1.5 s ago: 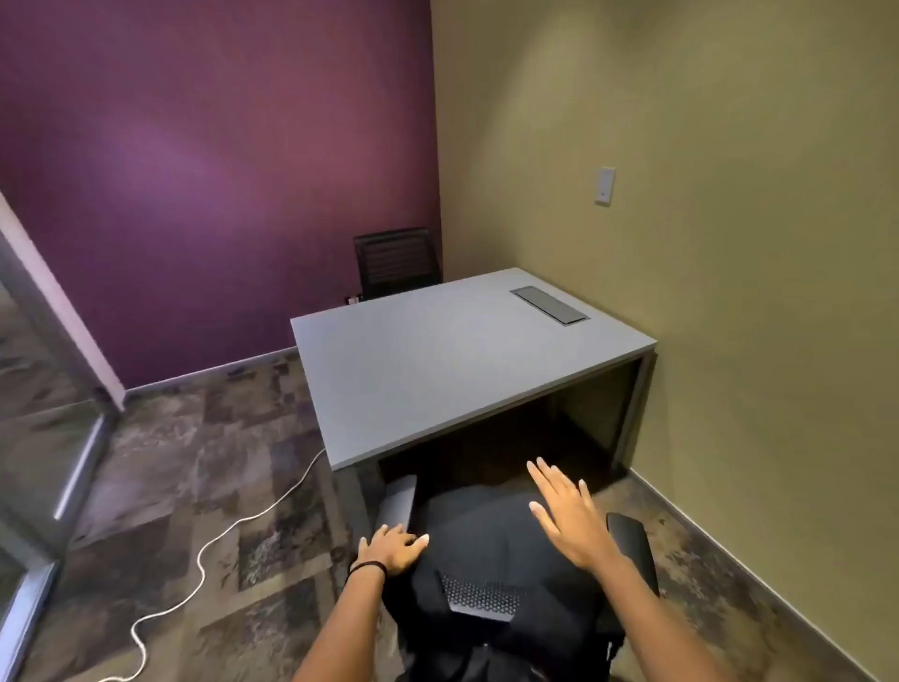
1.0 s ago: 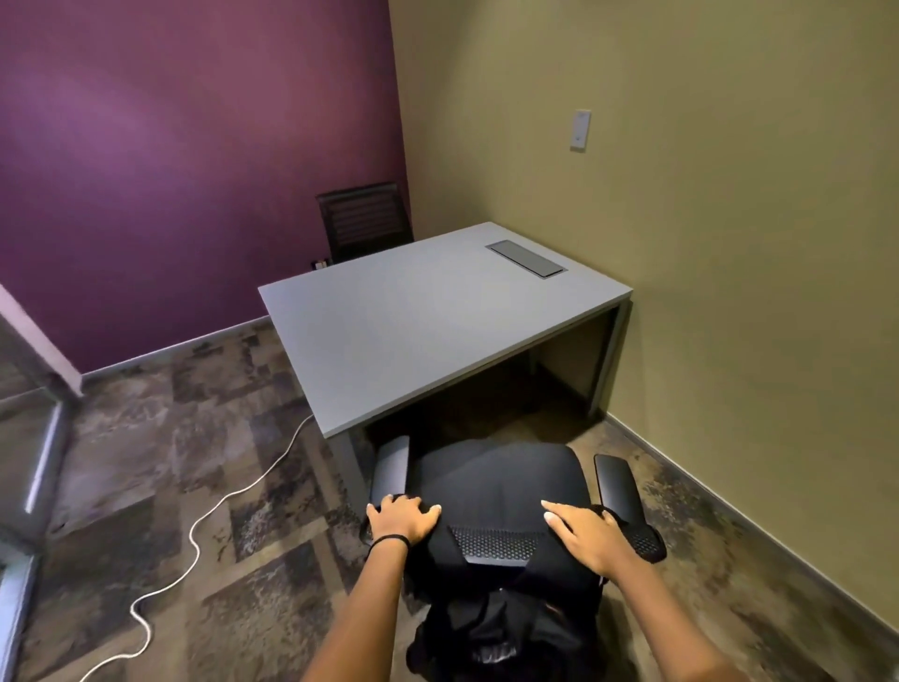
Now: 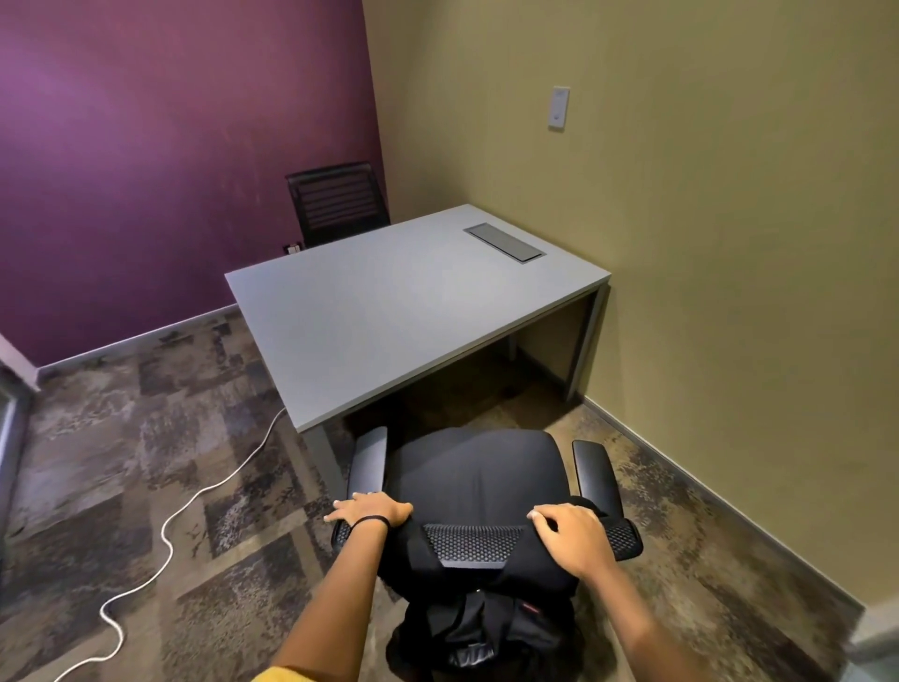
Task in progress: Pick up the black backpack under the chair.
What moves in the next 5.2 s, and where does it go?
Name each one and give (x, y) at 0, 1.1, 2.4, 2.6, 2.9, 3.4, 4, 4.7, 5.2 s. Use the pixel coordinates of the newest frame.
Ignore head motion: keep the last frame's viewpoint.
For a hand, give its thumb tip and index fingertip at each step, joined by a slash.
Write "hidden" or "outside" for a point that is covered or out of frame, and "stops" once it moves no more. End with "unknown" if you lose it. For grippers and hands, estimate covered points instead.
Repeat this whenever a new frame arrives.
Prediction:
black backpack: (482, 633) (488, 643) (489, 645) (496, 644) (519, 660) (526, 655) (523, 656) outside outside
black mesh office chair with armrests: (478, 520) (479, 519) (477, 519) (479, 515) (481, 514) (477, 516) (475, 514) (461, 510) (461, 510)
left hand: (409, 508)/(375, 503) (410, 513)/(406, 492) (394, 546)/(387, 530) (396, 585)/(394, 546) (457, 664)/(458, 601) (499, 656)/(485, 580) (467, 630)/(478, 589) (521, 629)/(530, 621) (575, 667)/(578, 662)
right hand: (534, 512)/(528, 517) (542, 512)/(533, 515) (545, 513)/(538, 525) (545, 508)/(539, 524) (547, 509)/(539, 525) (548, 512)/(539, 528) (552, 507)/(543, 526) (654, 528)/(652, 512) (625, 663)/(642, 611)

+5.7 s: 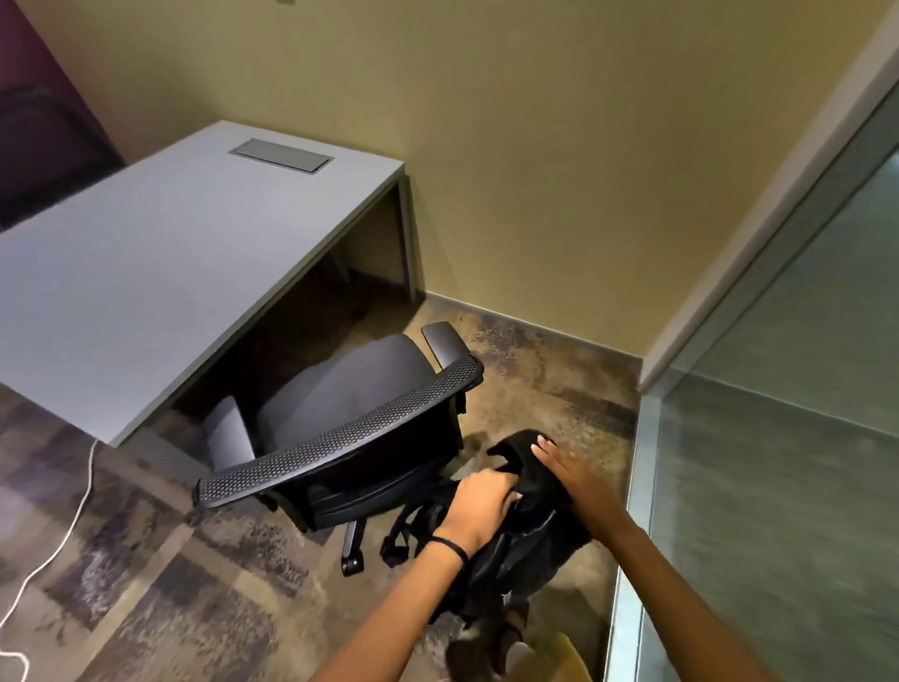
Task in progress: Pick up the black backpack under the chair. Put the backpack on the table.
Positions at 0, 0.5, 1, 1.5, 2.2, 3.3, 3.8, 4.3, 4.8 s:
black backpack: (514, 537) (560, 487) (595, 299) (548, 216) (450, 129) (328, 41) (322, 61) (316, 68) (322, 75)
left hand: (514, 487)/(510, 488) (546, 403)/(534, 419) (582, 293)/(557, 259) (506, 190)/(503, 203) (413, 89)/(414, 100) outside (289, 1)/outside (285, 26)/(264, 18) (301, 23)/(287, 15)
right hand: (554, 485)/(537, 442) (574, 417)/(561, 416) (607, 263)/(590, 255) (556, 157)/(548, 165) (463, 100)/(449, 84) outside (322, 0)/outside (323, 26)/(312, 0) (344, 42)/(325, 14)

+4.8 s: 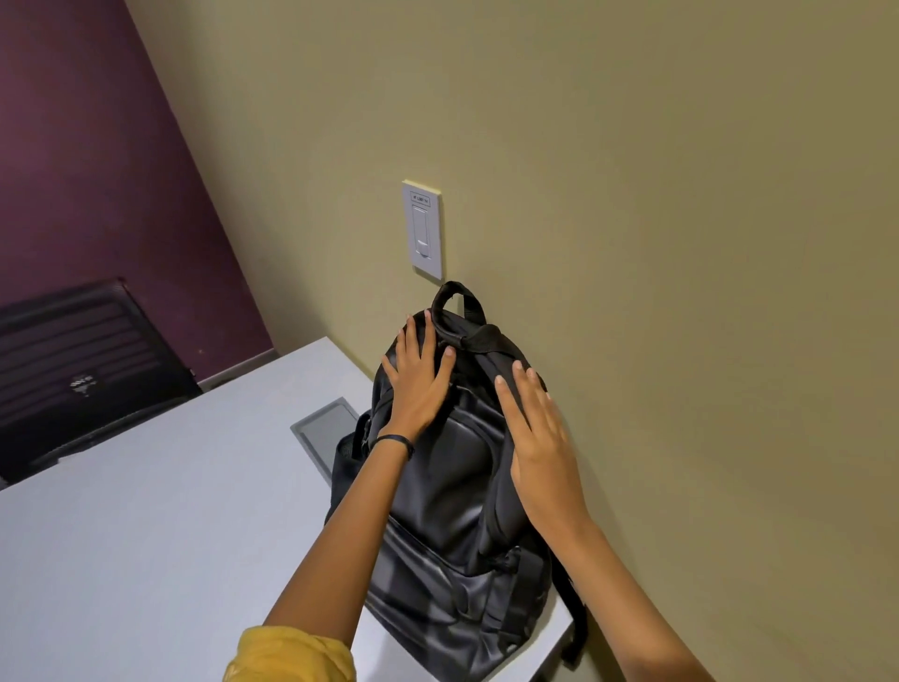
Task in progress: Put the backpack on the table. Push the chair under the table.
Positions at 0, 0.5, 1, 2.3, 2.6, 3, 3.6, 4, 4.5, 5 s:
left hand: (447, 346)/(426, 316) (442, 372)/(412, 324) (484, 534)/(483, 510) unknown
right hand: (532, 435)/(503, 375) (515, 426)/(513, 377) (530, 513)/(533, 457) unknown

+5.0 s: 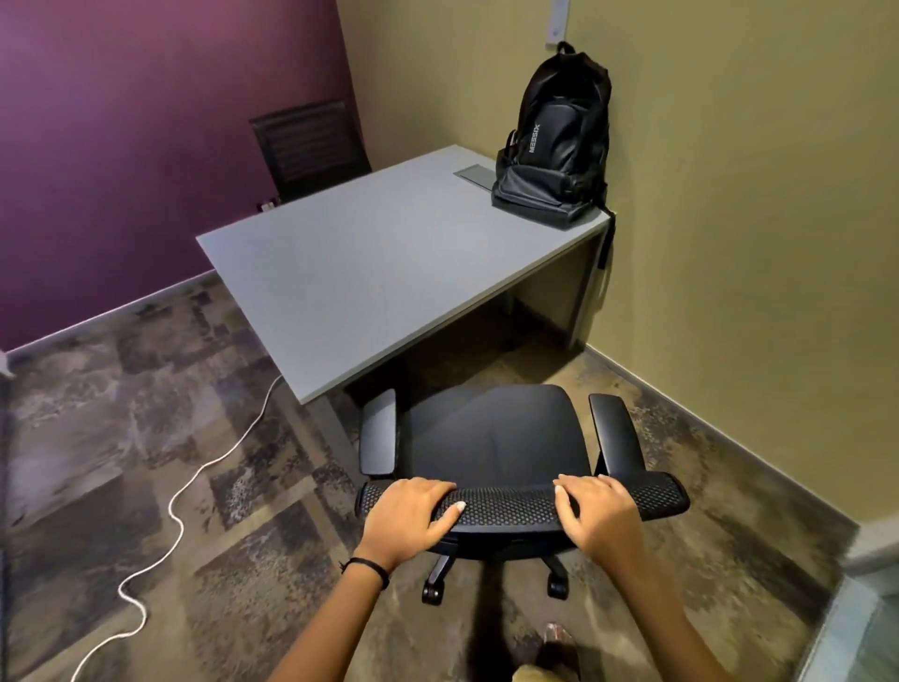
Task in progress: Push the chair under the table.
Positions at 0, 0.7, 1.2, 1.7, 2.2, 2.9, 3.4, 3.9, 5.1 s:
black mesh office chair with armrests: (499, 481) (513, 435) (558, 386) (600, 359) (607, 329) (617, 299) (629, 290) (609, 276) (576, 243)
left hand: (463, 499)/(458, 480) (485, 437)/(479, 433) (545, 385)/(531, 390) (579, 357)/(559, 366) (578, 330)/(559, 341) (595, 300)/(575, 318) (624, 285)/(598, 303) (583, 275)/(570, 292) (546, 230)/(528, 258)
right hand: (559, 481)/(557, 489) (577, 430)/(574, 442) (610, 370)/(614, 388) (633, 332)/(619, 336) (631, 303)/(628, 321) (635, 275)/(628, 292) (641, 263)/(645, 277) (622, 253)/(630, 269) (578, 218)/(578, 236)

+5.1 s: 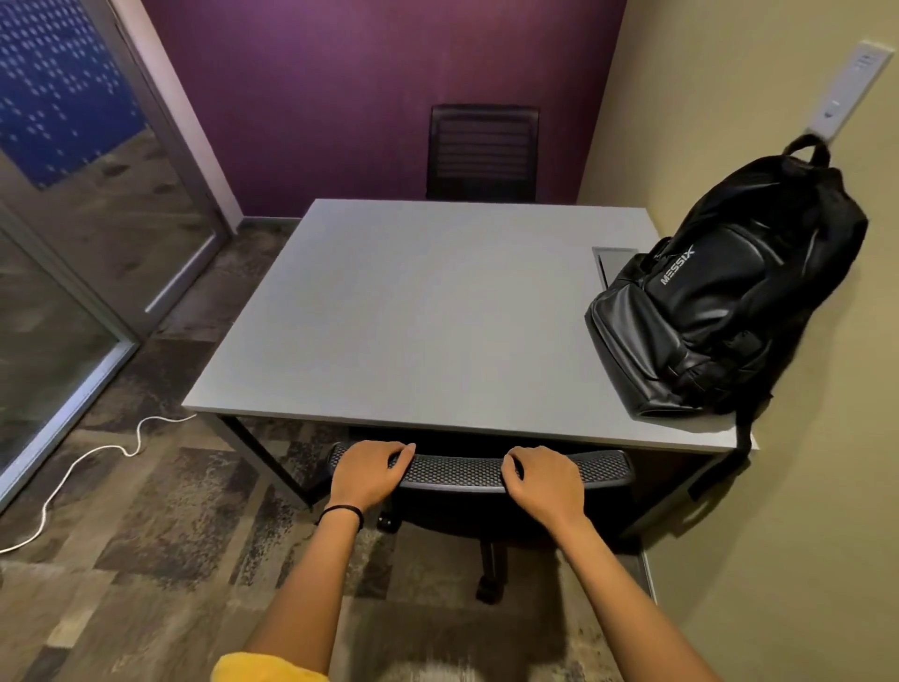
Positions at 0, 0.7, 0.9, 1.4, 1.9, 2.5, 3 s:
black mesh office chair with armrests: (478, 485) (450, 476) (435, 496) (428, 522) (426, 491) (417, 462) (420, 453)
left hand: (413, 442)/(409, 449) (391, 431)/(378, 462) (371, 452)/(358, 487) (363, 484)/(346, 519) (364, 445)/(351, 475) (360, 413)/(353, 437) (368, 406)/(372, 410)
right hand: (508, 453)/(513, 472) (484, 450)/(492, 477) (470, 474)/(478, 501) (475, 491)/(483, 517) (471, 452)/(477, 481) (461, 423)/(468, 451) (450, 405)/(450, 416)

